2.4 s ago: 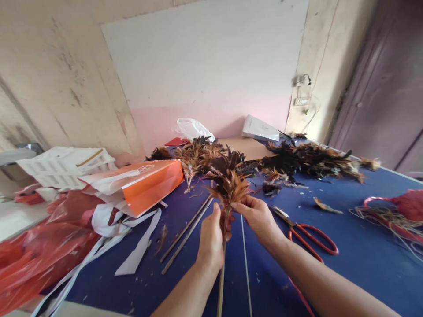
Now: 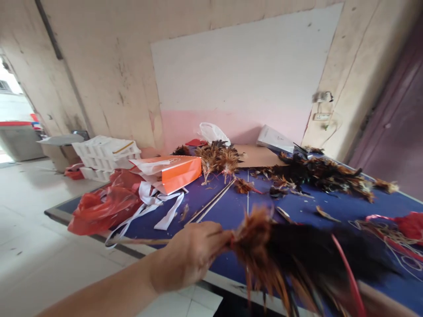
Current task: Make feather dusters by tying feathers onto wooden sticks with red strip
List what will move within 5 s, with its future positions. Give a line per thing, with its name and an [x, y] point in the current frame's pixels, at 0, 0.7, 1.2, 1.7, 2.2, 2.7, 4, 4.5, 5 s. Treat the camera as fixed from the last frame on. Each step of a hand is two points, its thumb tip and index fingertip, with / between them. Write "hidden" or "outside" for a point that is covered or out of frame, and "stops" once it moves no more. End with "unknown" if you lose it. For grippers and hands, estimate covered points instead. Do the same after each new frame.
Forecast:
feather duster on wooden stick: [271, 251] [207, 174] [254, 205] [267, 218] [272, 219] [272, 204] [225, 174] [222, 170] [221, 172]
red plastic strip: hidden hidden [273, 290] outside outside [282, 299] [260, 216] [256, 209] [249, 207]
left hand: [226, 246]/[238, 242] [200, 196]/[197, 203] [243, 233]/[240, 247] [257, 249]/[255, 253] [256, 245]/[260, 239] [265, 234]/[269, 233] [225, 193]/[228, 192] [221, 192]/[223, 188] [220, 193]/[223, 189]

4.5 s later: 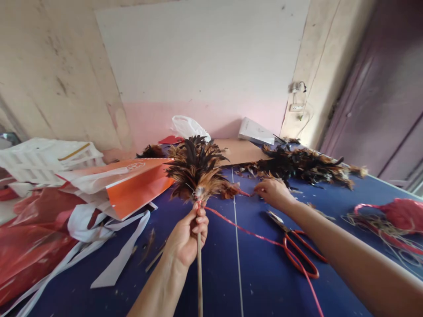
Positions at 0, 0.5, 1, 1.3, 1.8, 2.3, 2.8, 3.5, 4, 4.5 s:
feather duster on wooden stick: [198, 179] [197, 180] [204, 181] [211, 185] [212, 185] [214, 185] [224, 184] [219, 179] [240, 253] [249, 235]
red plastic strip: [248, 232] [239, 228] [252, 235] [248, 234] [240, 234] [232, 233] [243, 243] [229, 230] outside [335, 285]
brown feather tuft: [229, 189] [225, 187] [242, 183] [216, 203] [216, 201] [217, 202] [225, 203] hidden hidden hidden
left hand: [199, 209]/[201, 205] [198, 210]/[201, 204] [207, 211]/[208, 209] [214, 218]/[215, 219] [213, 211]/[219, 221] [216, 213]/[222, 225] [226, 218]/[230, 229] [217, 215]/[217, 224] [206, 268]/[215, 273] [169, 300]/[192, 290]
right hand: [260, 191]/[255, 192] [232, 189]/[228, 190] [242, 195]/[242, 197] [214, 213]/[216, 218] [215, 211]/[216, 217] [216, 208]/[219, 216] [224, 212]/[223, 217] [229, 223]/[225, 233] [234, 232]/[235, 248] [213, 311]/[214, 290]

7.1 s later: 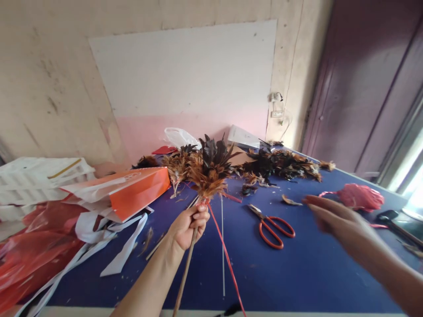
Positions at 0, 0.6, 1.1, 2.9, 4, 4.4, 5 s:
feather duster on wooden stick: [209, 178] [199, 178] [200, 180] [204, 182] [206, 184] [204, 183] [211, 184]
red plastic strip: [225, 251] [219, 215] [213, 233] [215, 230] [224, 251] [228, 250] [230, 250]
black feather tuft: [249, 188] [249, 188] [249, 188] [242, 197] [218, 191] [219, 190] [221, 199]
left hand: [204, 207]/[199, 203] [195, 206]/[190, 204] [196, 209]/[192, 206] [199, 208]/[197, 206] [205, 204]/[206, 210] [203, 205]/[202, 210] [210, 206]/[209, 213]
right hand: [313, 207]/[308, 203] [224, 221]/[225, 230] [255, 187]/[254, 189] [248, 194]/[242, 194] [218, 198]/[226, 208] [215, 201]/[220, 210] [209, 210]/[208, 211]

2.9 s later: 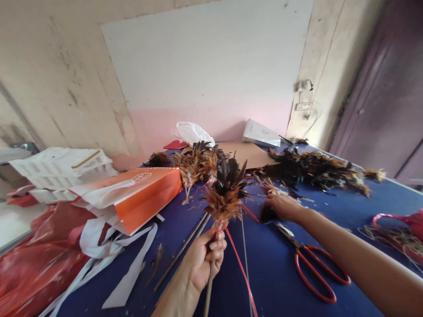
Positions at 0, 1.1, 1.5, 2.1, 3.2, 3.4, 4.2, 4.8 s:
feather duster on wooden stick: [225, 195] [227, 200] [225, 199] [235, 202] [236, 203] [240, 201] [239, 195] [271, 217]
red plastic strip: [242, 269] [257, 308] [263, 307] [269, 314] [268, 314] [271, 316] outside outside
black feather tuft: [268, 212] [248, 217] [249, 214] [251, 227] [253, 231] [254, 230] [253, 228] hidden
left hand: [218, 230]/[216, 229] [227, 229]/[227, 236] [224, 229]/[223, 235] [236, 236]/[233, 243] [237, 236]/[234, 248] [240, 236]/[236, 249] [236, 236]/[235, 248] [229, 252]/[241, 243]
right hand: [275, 208]/[266, 207] [247, 226]/[256, 239] [242, 229]/[248, 240] [234, 242]/[231, 240] [240, 236]/[236, 226] [243, 237]/[239, 226] [249, 240]/[242, 227] [257, 252]/[257, 274]

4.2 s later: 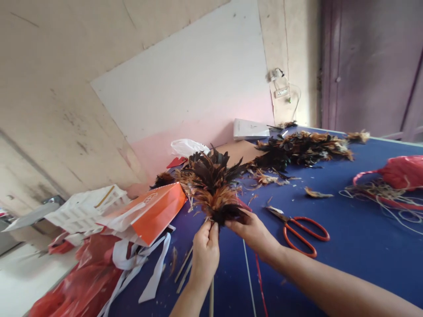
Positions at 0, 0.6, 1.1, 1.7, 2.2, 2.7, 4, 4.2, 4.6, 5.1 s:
feather duster on wooden stick: [217, 190] [250, 201] [244, 206] [183, 189] [223, 194] [237, 199] [239, 190] [231, 184] [221, 190] [224, 191]
red plastic strip: [260, 280] [278, 283] [265, 260] [256, 242] [331, 300] [346, 295] [305, 293] [310, 287] [247, 215] [257, 227]
black feather tuft: [229, 212] hidden hidden [181, 208] [223, 219] [242, 224] hidden hidden hidden hidden
left hand: [219, 222]/[223, 231] [220, 236]/[230, 228] [199, 256]/[210, 244] [184, 225]/[188, 228] [220, 236]/[224, 244] [226, 237]/[236, 232] [243, 223]/[246, 230] [238, 215]/[239, 221] [226, 213]/[229, 211] [227, 216]/[230, 215]
right hand: [226, 222]/[223, 214] [228, 227]/[230, 242] unknown

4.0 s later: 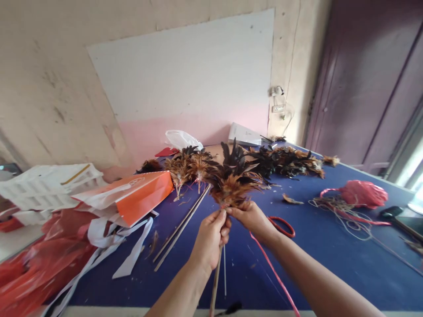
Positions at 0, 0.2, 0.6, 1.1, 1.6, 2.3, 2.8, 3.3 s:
feather duster on wooden stick: [231, 183] [223, 179] [213, 183] [215, 185] [215, 182] [222, 184] stops
red plastic strip: [271, 267] [274, 267] [231, 209] [239, 219] [252, 240] [246, 252] [241, 253] [240, 253]
brown feather tuft: [250, 181] [250, 181] [250, 181] [248, 179] [227, 187] [224, 196] stops
left hand: [230, 211]/[231, 217] [226, 204]/[225, 211] [214, 204]/[216, 203] [214, 207]/[217, 206] [218, 207]/[220, 209] [224, 211]/[226, 213] stops
right hand: [226, 209]/[230, 221] [226, 205]/[225, 212] [236, 206]/[239, 215] [253, 185]/[252, 185] [229, 193]/[230, 197] [223, 205]/[227, 210] stops

